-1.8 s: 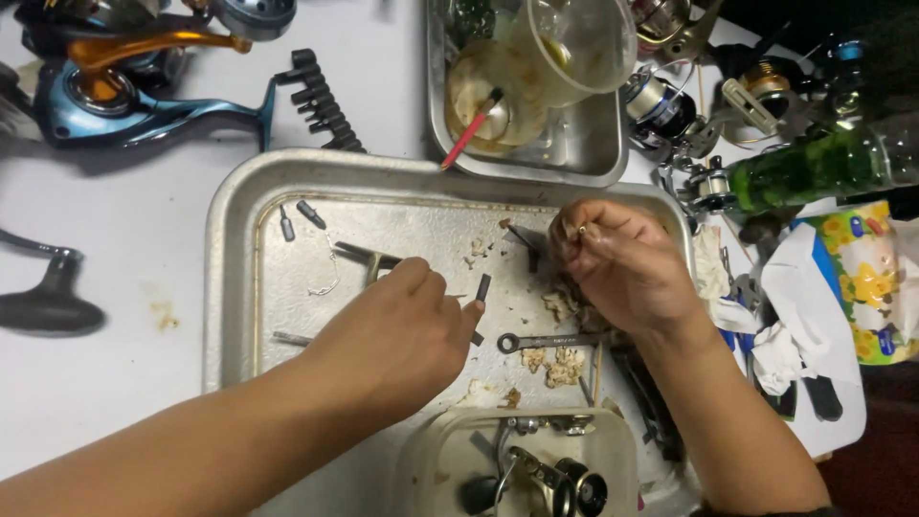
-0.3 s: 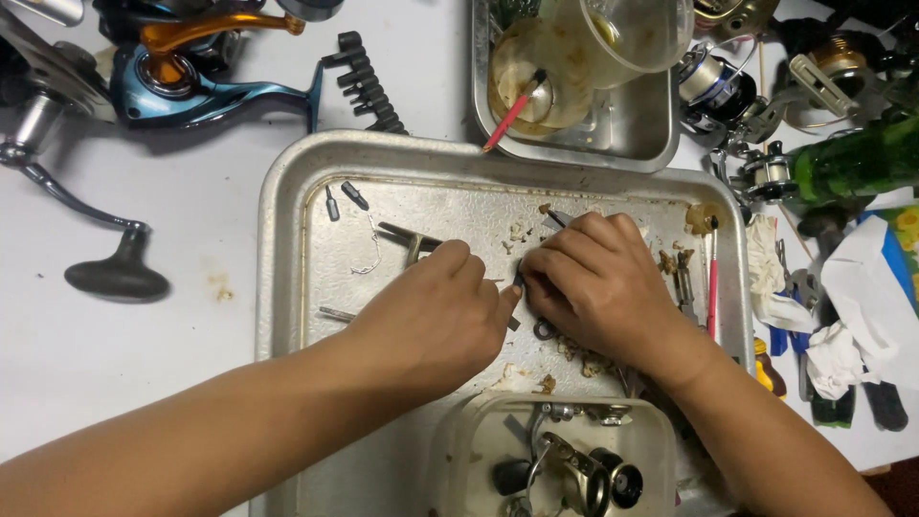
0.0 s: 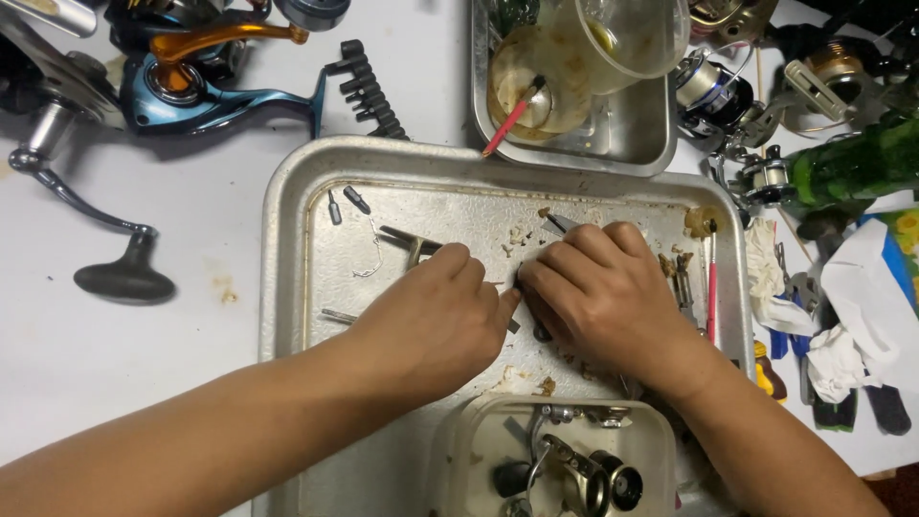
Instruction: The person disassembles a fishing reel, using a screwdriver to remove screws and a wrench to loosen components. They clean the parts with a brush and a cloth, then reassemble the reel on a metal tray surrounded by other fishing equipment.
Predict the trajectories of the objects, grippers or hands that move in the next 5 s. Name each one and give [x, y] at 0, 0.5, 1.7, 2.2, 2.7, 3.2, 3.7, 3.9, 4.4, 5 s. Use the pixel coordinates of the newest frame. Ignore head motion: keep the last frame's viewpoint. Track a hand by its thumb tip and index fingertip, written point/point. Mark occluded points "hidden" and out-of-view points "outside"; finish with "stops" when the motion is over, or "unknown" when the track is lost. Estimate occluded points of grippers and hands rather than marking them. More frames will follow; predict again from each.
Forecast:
bronze fishing reel body: [418, 253] [424, 250] hidden hidden hidden [416, 309] stops
left hand: [485, 310]/[478, 314] [481, 308]/[480, 316] [516, 280]/[517, 246] [509, 277]/[498, 264] [509, 293]/[498, 280] [496, 293]/[520, 268] [403, 284]/[415, 249] [359, 270]/[375, 235] [341, 284]/[354, 254] [351, 287]/[361, 269]
right hand: [528, 274]/[531, 272] [551, 242]/[556, 233] [554, 243]/[557, 240] [546, 252]/[546, 242] [547, 248]/[542, 237] [647, 209]/[634, 204] [651, 265]/[617, 249] [592, 266]/[566, 251] [556, 265]/[521, 248] [531, 263]/[527, 253]

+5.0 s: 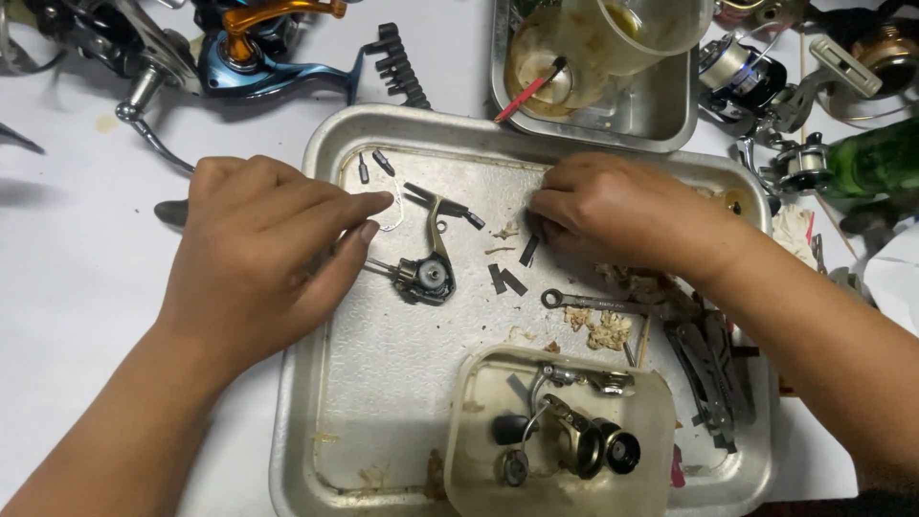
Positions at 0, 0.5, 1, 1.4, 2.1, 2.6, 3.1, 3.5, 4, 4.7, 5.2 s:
bronze fishing reel body: [431, 263] [431, 263] [431, 263] [431, 263] [431, 263] [426, 273] [469, 257] [496, 258] [469, 224] [464, 225] [445, 219]
left hand: [369, 226]/[379, 210] [370, 224]/[384, 211] [367, 226]/[378, 215] [361, 226]/[376, 211] [363, 228]/[369, 196] [339, 209]/[329, 149] [477, 341]/[477, 201] [516, 319]/[544, 237] [496, 272]/[511, 217] [490, 256]/[498, 222] [474, 249]/[482, 206]
right hand: [543, 232]/[540, 222] [590, 205]/[586, 208] [542, 224]/[545, 218] [548, 231]/[539, 215] [465, 207]/[469, 181] [416, 204]/[427, 205] [483, 181]/[486, 161] [529, 177]/[530, 159] [658, 259]/[669, 281] [688, 275]/[722, 317] [707, 249]/[719, 277]

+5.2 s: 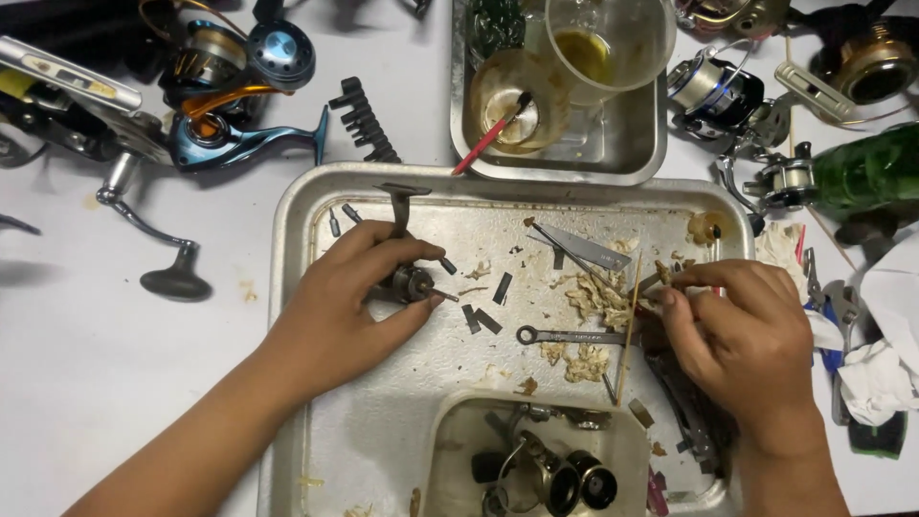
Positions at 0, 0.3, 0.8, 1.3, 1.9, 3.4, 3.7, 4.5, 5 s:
bronze fishing reel body: [405, 270] [409, 273] [406, 269] [402, 274] [434, 273] [429, 267] [428, 271] [410, 263] [385, 247]
screwdriver with red and amber handle: [617, 287] [617, 287] [617, 287] [617, 287] [617, 287] [617, 287] [628, 303] [786, 324] [703, 312]
left hand: [431, 302]/[439, 258] [431, 309]/[440, 253] [427, 299]/[440, 243] [426, 307]/[440, 244] [460, 318]/[474, 226] [461, 315]/[469, 195] [465, 316]/[426, 217] [458, 309]/[442, 210] [449, 293]/[406, 229]
right hand: [670, 286]/[684, 314] [667, 297]/[687, 325] [664, 308]/[693, 339] [676, 284]/[686, 304] [676, 278]/[680, 267] [655, 338]/[667, 314] [658, 335]/[665, 318] [809, 368]/[821, 337] [731, 341]/[735, 320]

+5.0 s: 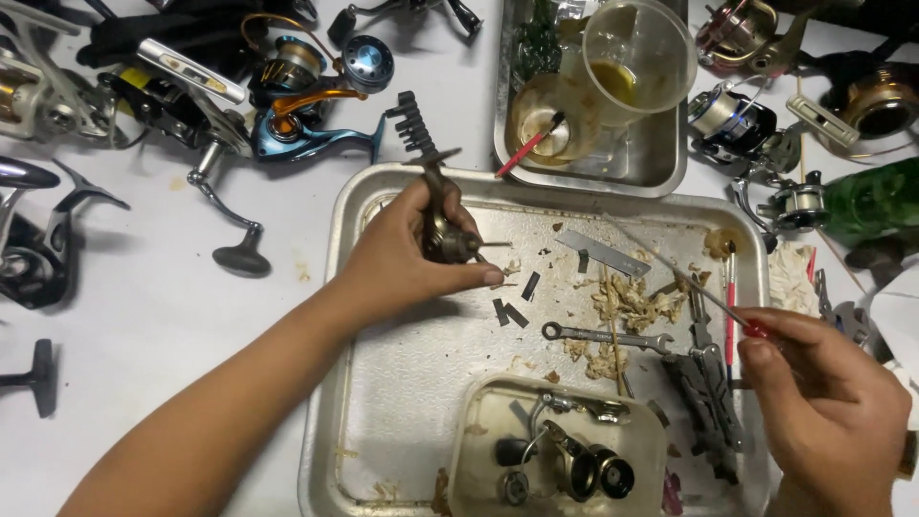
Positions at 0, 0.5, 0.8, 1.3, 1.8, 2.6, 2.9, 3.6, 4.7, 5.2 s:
bronze fishing reel body: [447, 230] [400, 183] [369, 198] [381, 211] [425, 265] [436, 281] [436, 282] [443, 290] [455, 300] [459, 305]
screwdriver with red and amber handle: [725, 307] [618, 327] [547, 293] [547, 276] [699, 286] [585, 328] [586, 329] [609, 337] [587, 351] [566, 349]
left hand: [497, 276]/[459, 220] [449, 200]/[421, 164] [424, 213]/[394, 184] [425, 233]/[395, 196] [468, 296]/[473, 271] [467, 318]/[481, 291] [469, 319]/[480, 292] [472, 324]/[456, 329] [473, 339]/[435, 354] [473, 342]/[459, 346]
right hand: [750, 338]/[754, 320] [615, 292]/[598, 264] [557, 273]/[542, 254] [567, 256]/[548, 237] [753, 336]/[721, 276] [627, 361]/[602, 312] [632, 358]/[606, 318] [638, 352]/[605, 327] [617, 371]/[573, 337] [607, 373]/[573, 343]

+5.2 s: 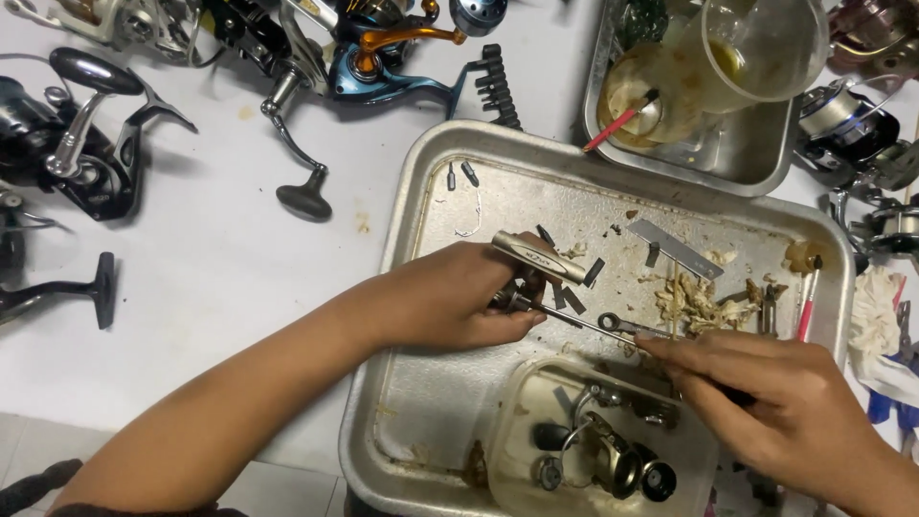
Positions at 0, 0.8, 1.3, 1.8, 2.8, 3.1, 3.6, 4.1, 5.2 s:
bronze fishing reel body: [526, 281] [521, 281] [498, 262] [497, 267] [461, 247] [464, 247] [452, 243] [462, 244] [508, 267]
screwdriver with red and amber handle: [639, 345] [635, 328] hidden outside outside [732, 334] stops
screwdriver with dark red handle: [711, 488] [711, 488] [711, 488] [711, 488] [711, 488] [711, 488] [711, 488] [729, 490] [740, 387]
left hand: [538, 322]/[518, 324] [531, 318]/[512, 326] [531, 312]/[548, 256] [528, 320]/[536, 257] [493, 288]/[480, 227] [493, 280]/[478, 226] [478, 273]/[462, 219] [494, 270]/[473, 221] [547, 312]/[557, 276]
right hand: [679, 376]/[644, 340] [662, 374]/[642, 341] [732, 395]/[698, 347] [711, 404]/[682, 360] [743, 425]/[758, 401] [910, 437]/[915, 396] outside [720, 503]/[730, 478] [760, 412]/[731, 379]

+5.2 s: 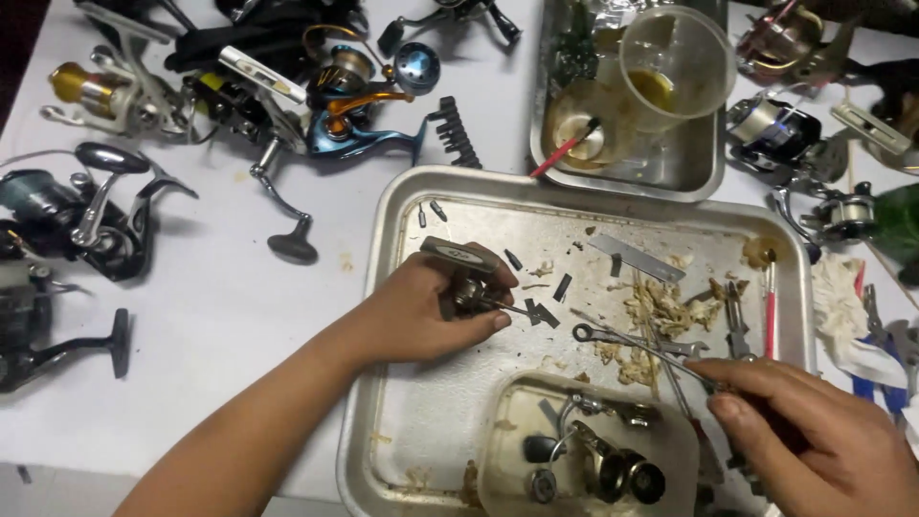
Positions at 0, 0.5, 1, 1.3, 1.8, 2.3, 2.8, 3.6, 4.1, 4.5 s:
bronze fishing reel body: [468, 284] [468, 292] [467, 295] [466, 301] [475, 319] [487, 327] [483, 326] [481, 335] [477, 329] [468, 309]
screwdriver with dark red handle: [701, 378] [620, 355] [617, 359] [616, 362] [631, 376] [622, 390] [620, 385] [608, 382] [602, 375] [613, 371]
left hand: [504, 320]/[515, 289] [504, 325]/[515, 307] [505, 325]/[510, 310] [503, 327]/[508, 314] [498, 342]/[514, 316] [502, 344]/[520, 317] [499, 352]/[517, 318] [498, 351]/[510, 328] [499, 355]/[508, 325] [510, 340]/[518, 319]
right hand: [716, 398]/[692, 371] [637, 385]/[619, 348] [633, 394]/[619, 360] [633, 387]/[613, 360] [644, 384]/[619, 365] [636, 404]/[597, 380] [632, 395]/[598, 367] [621, 400]/[588, 362] [626, 400]/[593, 362] [633, 410]/[605, 360]

